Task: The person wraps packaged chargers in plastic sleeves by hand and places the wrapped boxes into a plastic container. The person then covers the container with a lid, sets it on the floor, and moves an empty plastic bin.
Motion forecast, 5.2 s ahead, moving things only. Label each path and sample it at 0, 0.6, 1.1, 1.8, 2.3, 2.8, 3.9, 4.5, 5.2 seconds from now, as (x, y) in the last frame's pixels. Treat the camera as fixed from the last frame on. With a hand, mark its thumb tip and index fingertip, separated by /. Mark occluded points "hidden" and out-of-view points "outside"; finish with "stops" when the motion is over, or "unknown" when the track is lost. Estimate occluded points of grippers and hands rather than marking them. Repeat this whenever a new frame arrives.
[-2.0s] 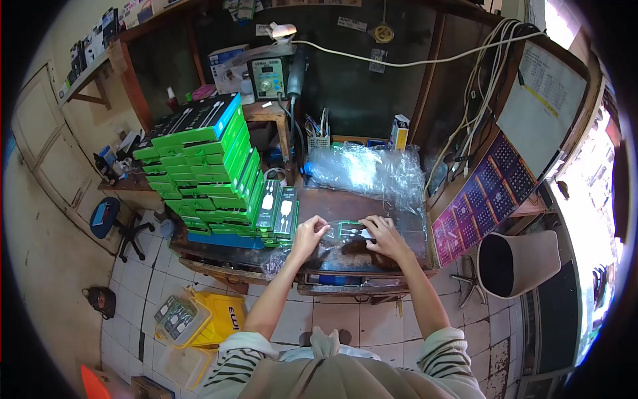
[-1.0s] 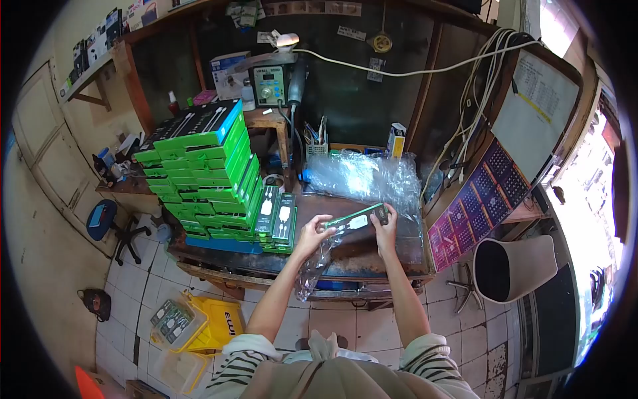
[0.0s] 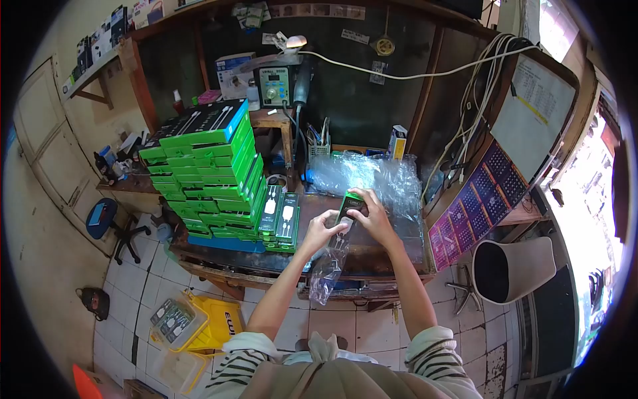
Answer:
green and black charger box: (346, 216) (335, 233) (334, 236) (339, 247) (338, 234) (342, 231) (346, 236) (344, 236) (300, 260)
clear plastic sleeve: (329, 263) (334, 254) (335, 253) (340, 234) (341, 222) (342, 227) (346, 231) (344, 235) (300, 257)
left hand: (347, 225)/(342, 215) (340, 222)/(336, 211) (325, 223)/(322, 217) (327, 194)/(326, 194) (337, 204)/(329, 190) (345, 221)/(342, 214) (339, 216)/(332, 217) (348, 227)/(341, 217) (302, 265)/(291, 257)
right hand: (350, 212)/(353, 191) (345, 223)/(347, 217) (347, 222)/(350, 221) (360, 196)/(364, 195) (364, 193)/(369, 193) (349, 222)/(356, 206) (358, 216)/(364, 216) (352, 223)/(355, 220) (308, 255)/(310, 248)

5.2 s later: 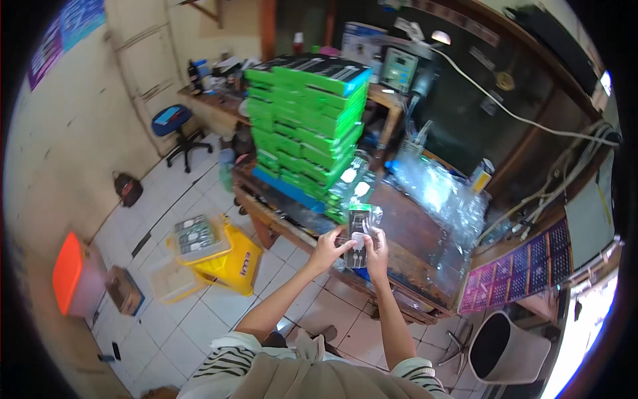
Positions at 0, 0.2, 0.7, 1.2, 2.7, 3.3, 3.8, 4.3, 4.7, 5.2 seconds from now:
green and black charger box: (358, 235) (288, 244) (183, 254) (186, 237) (185, 230) hidden hidden hidden hidden hidden
clear plastic sleeve: (359, 233) (288, 242) (182, 252) (185, 237) (185, 230) hidden hidden hidden hidden hidden
left hand: (355, 242)/(348, 229) (289, 247)/(284, 240) (182, 255)/(184, 253) (187, 241)/(191, 244) (184, 248)/(181, 243) (229, 300)/(231, 299) (304, 242)/(308, 237) (330, 207)/(326, 189) stops
right hand: (365, 235)/(369, 230) (296, 241)/(303, 237) (187, 251)/(192, 244) (197, 234)/(203, 228) (227, 231)/(228, 233) (312, 353)/(310, 354) (336, 267)/(333, 266) (341, 201)/(350, 193) (342, 192)/(350, 192) (340, 194)/(357, 187)

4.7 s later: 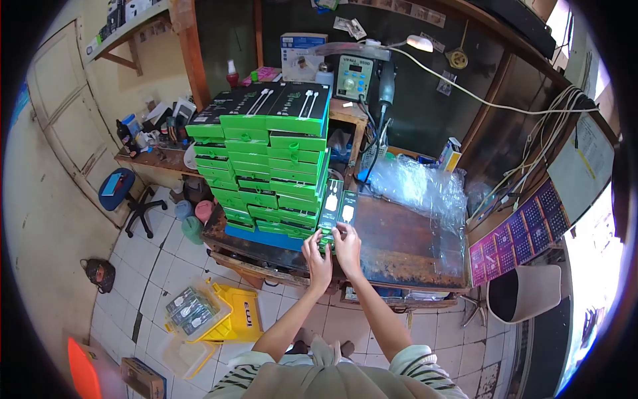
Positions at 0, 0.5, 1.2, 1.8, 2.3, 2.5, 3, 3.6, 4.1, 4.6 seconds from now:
green and black charger box: (331, 203) (332, 203) (369, 219) (410, 248) stops
clear plastic sleeve: hidden hidden hidden (462, 247) (462, 247) (462, 244) (460, 251) (402, 253) (412, 246) (422, 252)
left hand: (327, 245)/(318, 231) (329, 247)/(319, 230) (372, 241)/(361, 228) (408, 259)/(404, 244) (445, 262)/(448, 252) (451, 260)/(456, 248) (448, 236)/(445, 233) (397, 231)/(392, 232) (408, 225)/(402, 224) (413, 218)/(404, 220)
right hand: (333, 228)/(339, 224) (330, 230)/(344, 216) (384, 245)/(390, 236) (420, 266)/(422, 258) (453, 259)/(452, 259) (461, 255)/(460, 255) (460, 247)/(464, 239) (415, 243)/(421, 232) (425, 234)/(434, 217) (439, 230)/(444, 222)

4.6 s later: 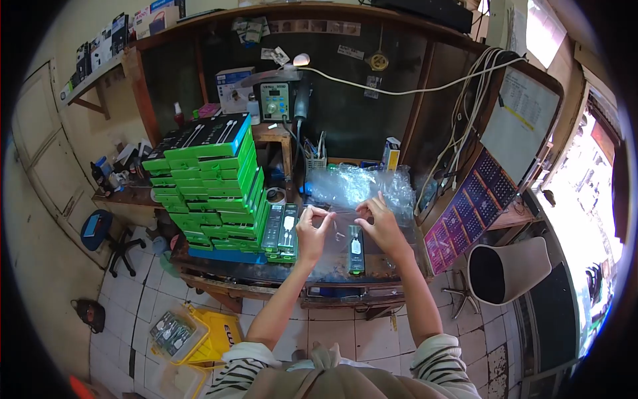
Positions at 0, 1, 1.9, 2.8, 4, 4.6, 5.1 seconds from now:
green and black charger box: (356, 249) (356, 249) (358, 210) (350, 223) (335, 241) (331, 252) (330, 262)
clear plastic sleeve: (341, 242) (330, 267) (334, 261) (322, 253) (330, 258) (330, 253) (332, 249)
left hand: (332, 214)/(325, 217) (333, 232)/(329, 228) (336, 230)/(337, 224) (342, 229)/(330, 204) (339, 224)/(341, 221) (329, 215)/(330, 209) (327, 215)/(328, 215)
right hand: (359, 221)/(361, 212) (362, 228)/(365, 223) (377, 223)/(373, 198) (374, 226)/(363, 211) (349, 236)/(351, 221) (341, 232)/(348, 216) (346, 218)/(350, 218)

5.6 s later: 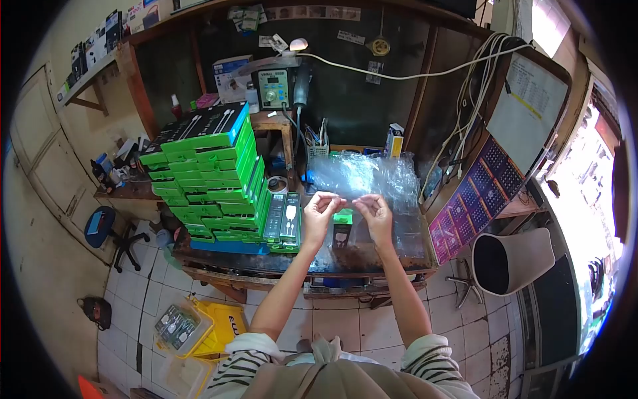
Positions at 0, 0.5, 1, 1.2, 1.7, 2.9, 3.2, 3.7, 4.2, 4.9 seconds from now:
green and black charger box: (342, 228) (340, 236) (343, 238) (343, 238) (343, 237) (238, 296) (188, 332) (178, 338) (187, 333) (180, 332)
clear plastic sleeve: (343, 221) (342, 230) (343, 227) (343, 228) (342, 232) (238, 294) (187, 331) (178, 338) (187, 333) (180, 332)
left hand: (337, 199)/(337, 198) (341, 220)/(340, 213) (333, 205)/(331, 215) (332, 212)/(328, 221) (346, 238)/(343, 216) (239, 304)/(239, 303) (188, 338)/(191, 336) (167, 339)/(164, 344) (180, 343)/(176, 353) (178, 343)/(167, 334)
right hand: (357, 205)/(361, 201) (353, 216)/(354, 216) (358, 206)/(357, 214) (353, 216)/(354, 220) (353, 218)/(357, 222) (233, 287)/(235, 280) (191, 334)/(190, 323) (178, 336)/(177, 329) (182, 325)/(183, 320) (188, 326)/(185, 312)

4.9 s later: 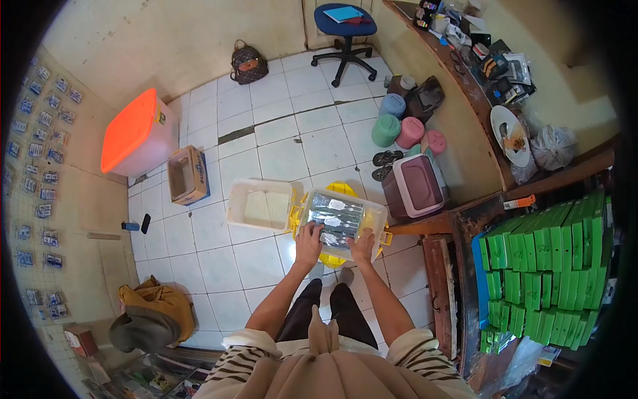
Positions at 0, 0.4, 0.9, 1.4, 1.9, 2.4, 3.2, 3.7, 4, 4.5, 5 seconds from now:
green and black charger box: (512, 334) (512, 334) (512, 334) (512, 334) (512, 334) (512, 334) (512, 342) (489, 386) (488, 391) stops
clear plastic sleeve: hidden hidden hidden hidden hidden hidden hidden (483, 396) (483, 396) (483, 396) outside
left hand: (320, 244)/(322, 225) (321, 234)/(329, 215) (317, 235)/(317, 222) (318, 243)/(317, 237) (332, 330)/(330, 326) (409, 369)/(411, 368) (491, 361)/(505, 355) (479, 383)/(490, 375) (481, 386)/(492, 381) outside outside
right hand: (349, 242)/(365, 230) (343, 244)/(356, 220) (347, 245)/(359, 236) (370, 265)/(371, 259) (359, 385)/(360, 383) (382, 382)/(383, 379) (500, 340)/(503, 336) (477, 390)/(482, 388) (474, 391)/(481, 389) outside outside

